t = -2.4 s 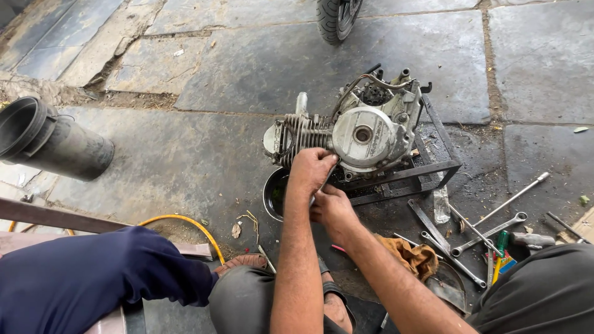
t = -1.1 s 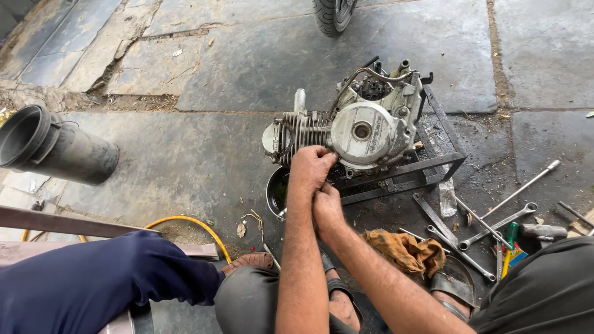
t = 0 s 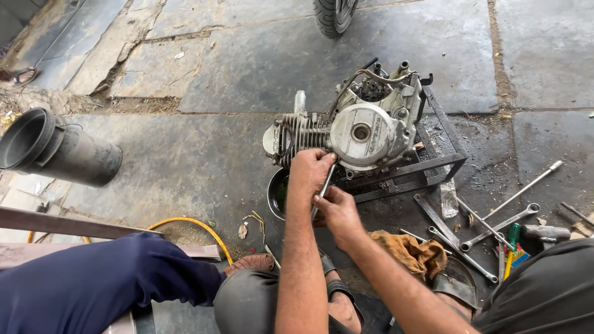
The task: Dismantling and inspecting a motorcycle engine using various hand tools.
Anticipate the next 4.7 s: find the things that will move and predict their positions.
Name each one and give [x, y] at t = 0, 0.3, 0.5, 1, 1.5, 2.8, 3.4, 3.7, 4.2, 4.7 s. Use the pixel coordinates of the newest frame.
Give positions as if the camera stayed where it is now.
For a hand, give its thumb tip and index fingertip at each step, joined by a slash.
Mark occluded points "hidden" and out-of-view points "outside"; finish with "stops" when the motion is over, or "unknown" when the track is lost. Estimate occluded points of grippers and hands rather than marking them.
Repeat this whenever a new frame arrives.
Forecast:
silver ring spanner: [320, 195] [299, 191] [326, 200] [353, 199] [294, 188] [292, 190] [363, 186] [316, 198] [304, 193] [354, 192]
right hand: [315, 197]/[312, 196] [300, 185]/[294, 189] [324, 191]/[315, 193] [348, 200]/[343, 201] [302, 178]/[293, 184] [304, 183]/[294, 185] [355, 188]/[357, 198] [310, 202]/[306, 205] [313, 189]/[304, 190] [353, 197]/[348, 198]

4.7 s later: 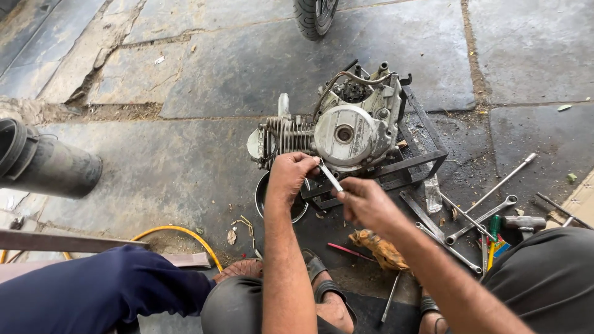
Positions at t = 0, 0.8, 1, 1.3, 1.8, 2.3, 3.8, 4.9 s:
silver ring spanner: [341, 190] [307, 198] [351, 186] [335, 206] [290, 195] [351, 188] [343, 196] [279, 193]
right hand: [339, 195]/[335, 196] [306, 191]/[301, 190] [339, 188]/[340, 189] [327, 200]/[331, 191] [295, 189]/[290, 189] [346, 187]/[346, 189] [336, 200]/[335, 197] [293, 182]/[282, 185]

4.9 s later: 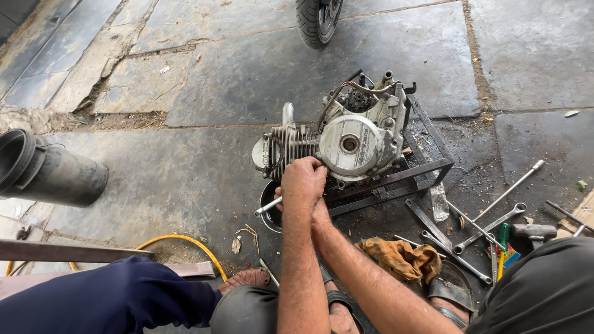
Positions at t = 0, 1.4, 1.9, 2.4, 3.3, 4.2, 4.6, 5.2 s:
silver ring spanner: [286, 196] [291, 199] [338, 213] [353, 208] [306, 206] [315, 201] [294, 197] [367, 185]
right hand: [300, 185]/[288, 188] [298, 190]/[290, 192] [332, 199]/[328, 203] [344, 207]/[345, 214] [309, 191]/[301, 192] [308, 202]/[306, 198] [305, 189]/[296, 191] [367, 194]/[364, 187]

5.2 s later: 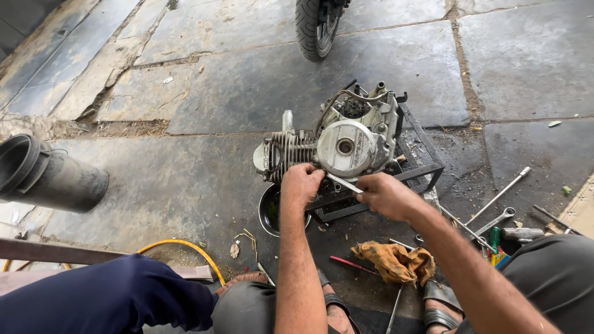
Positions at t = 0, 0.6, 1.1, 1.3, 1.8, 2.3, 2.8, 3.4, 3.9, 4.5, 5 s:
silver ring spanner: [358, 191] [310, 208] [316, 211] [356, 199] [326, 218] [289, 205] [287, 203] [358, 198] [382, 233] stops
right hand: [358, 199]/[356, 193] [304, 215]/[300, 213] [314, 207]/[313, 206] [356, 208]/[354, 203] [321, 225]/[320, 227] [291, 199]/[286, 199] [297, 188]/[286, 194] [359, 206]/[360, 205] [384, 245]/[384, 251] [379, 239]/[378, 243] [377, 240]/[376, 245]

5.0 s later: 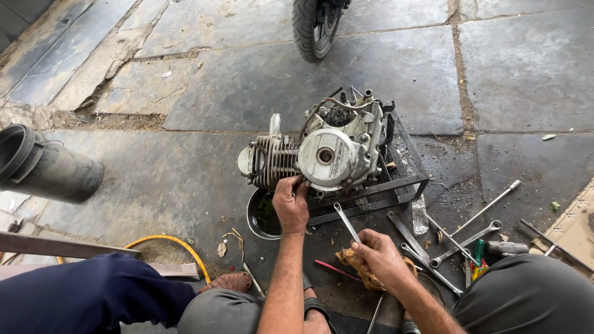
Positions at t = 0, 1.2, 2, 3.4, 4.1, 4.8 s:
silver ring spanner: [355, 238] [338, 193] stops
right hand: [353, 244]/[352, 248] [335, 192]/[331, 197] stops

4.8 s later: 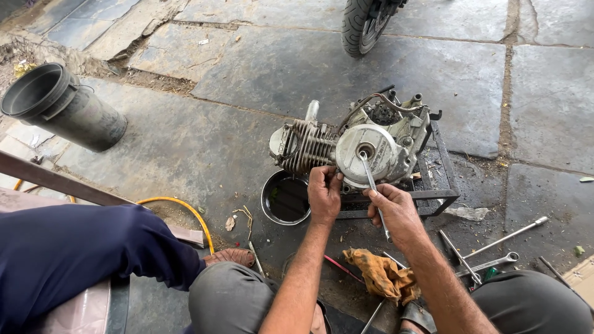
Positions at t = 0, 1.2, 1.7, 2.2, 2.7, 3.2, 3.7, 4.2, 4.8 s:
left hand: [341, 174]/[334, 172] [345, 176]/[337, 168] [336, 174]/[323, 159] [336, 175]/[317, 153] [337, 176]/[320, 156] [337, 175]/[320, 155] [334, 176]/[319, 155] [340, 178]/[325, 155] [336, 175]/[320, 156]

